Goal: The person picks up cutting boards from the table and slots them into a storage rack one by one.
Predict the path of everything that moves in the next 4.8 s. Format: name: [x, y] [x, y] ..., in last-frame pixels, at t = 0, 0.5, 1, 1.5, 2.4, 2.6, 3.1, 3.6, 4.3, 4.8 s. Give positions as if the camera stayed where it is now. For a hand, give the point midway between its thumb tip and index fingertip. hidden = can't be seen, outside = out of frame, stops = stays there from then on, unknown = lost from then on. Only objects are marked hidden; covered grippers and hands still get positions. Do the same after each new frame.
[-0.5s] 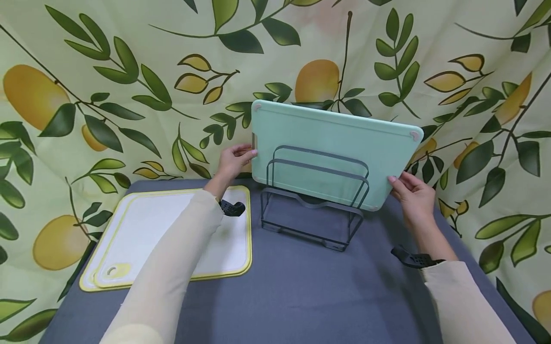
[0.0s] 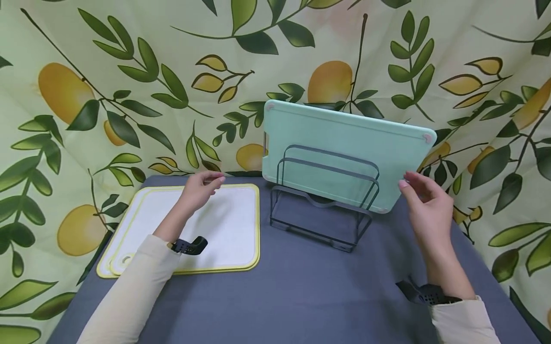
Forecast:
left hand: [224, 177] [176, 197] [149, 209] [151, 214] [139, 224] [136, 227] [134, 233] [136, 229] [132, 230] [129, 230]
right hand: [408, 177] [349, 187] [295, 200] [268, 201] [247, 215] [250, 217] [252, 220] stops

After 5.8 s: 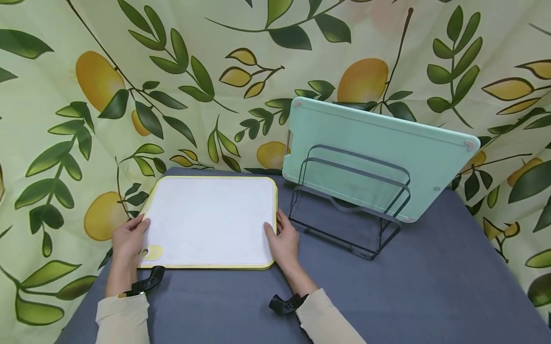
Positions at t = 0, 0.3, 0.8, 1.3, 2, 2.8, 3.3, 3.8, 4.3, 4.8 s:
white cutting board with pale yellow rim: [211, 222] [211, 221] [210, 221] [209, 219] [206, 215] [206, 208] [210, 204] [224, 201] [237, 196] [259, 181]
left hand: [143, 217] [143, 217] [141, 217] [141, 216] [135, 210] [129, 200] [131, 196] [143, 191] [156, 183] [173, 171]
right hand: [274, 216] [274, 216] [274, 216] [276, 216] [276, 214] [282, 211] [292, 211] [310, 210] [325, 208] [351, 198]

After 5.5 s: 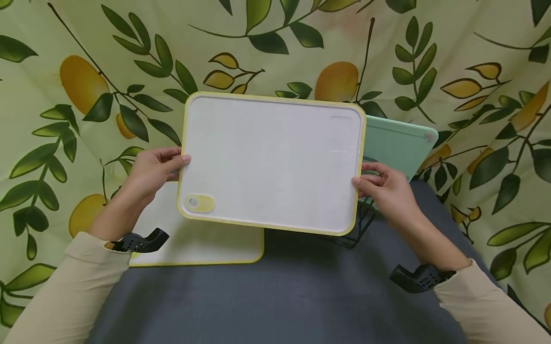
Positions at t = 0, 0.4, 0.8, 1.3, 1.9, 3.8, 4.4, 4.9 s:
white cutting board with pale yellow rim: [271, 162] [287, 154] [305, 144] [324, 134] [342, 113] [368, 94] [362, 104] [357, 114]
left hand: [188, 154] [203, 146] [220, 136] [238, 125] [252, 104] [276, 86] [276, 94] [275, 102]
right hand: [359, 172] [378, 165] [395, 158] [414, 151] [432, 134] [454, 123] [444, 132] [437, 140]

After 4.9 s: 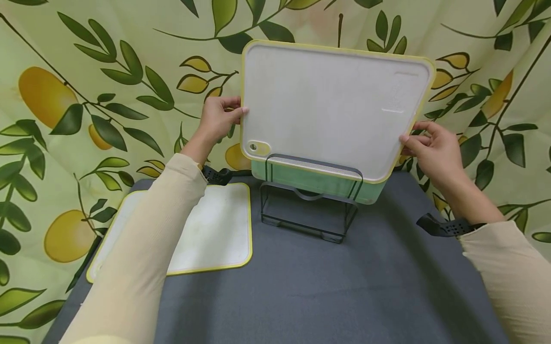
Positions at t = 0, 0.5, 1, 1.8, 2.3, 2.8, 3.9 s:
white cutting board with pale yellow rim: [331, 111] [327, 122] [326, 129] [324, 139] [322, 146] [320, 153] [321, 157]
left hand: [249, 103] [251, 113] [251, 120] [251, 129] [250, 135] [251, 144] [237, 157]
right hand: [409, 133] [404, 140] [399, 148] [395, 158] [393, 165] [388, 173] [394, 179]

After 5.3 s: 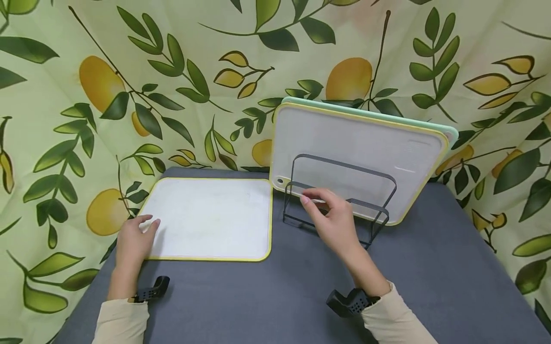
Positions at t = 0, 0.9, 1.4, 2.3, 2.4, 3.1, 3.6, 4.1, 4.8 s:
left hand: [153, 220] [142, 224] [142, 224] [137, 222] [137, 222] [132, 227] [133, 225] [127, 229] [125, 227]
right hand: [304, 197] [259, 205] [264, 211] [270, 212] stops

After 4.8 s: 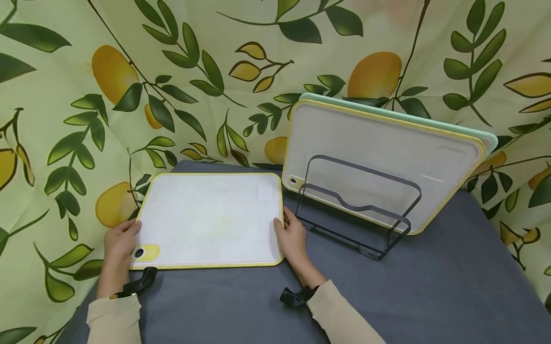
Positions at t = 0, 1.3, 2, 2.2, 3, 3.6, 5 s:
stained white cutting board with yellow rim: [212, 220] [208, 218] [207, 212] [206, 211] [207, 203] [209, 206] [261, 187]
left hand: [135, 221] [131, 220] [126, 215] [124, 213] [122, 204] [126, 203] [170, 172]
right hand: [282, 213] [283, 215] [282, 208] [284, 207] [291, 201] [299, 209] [365, 199]

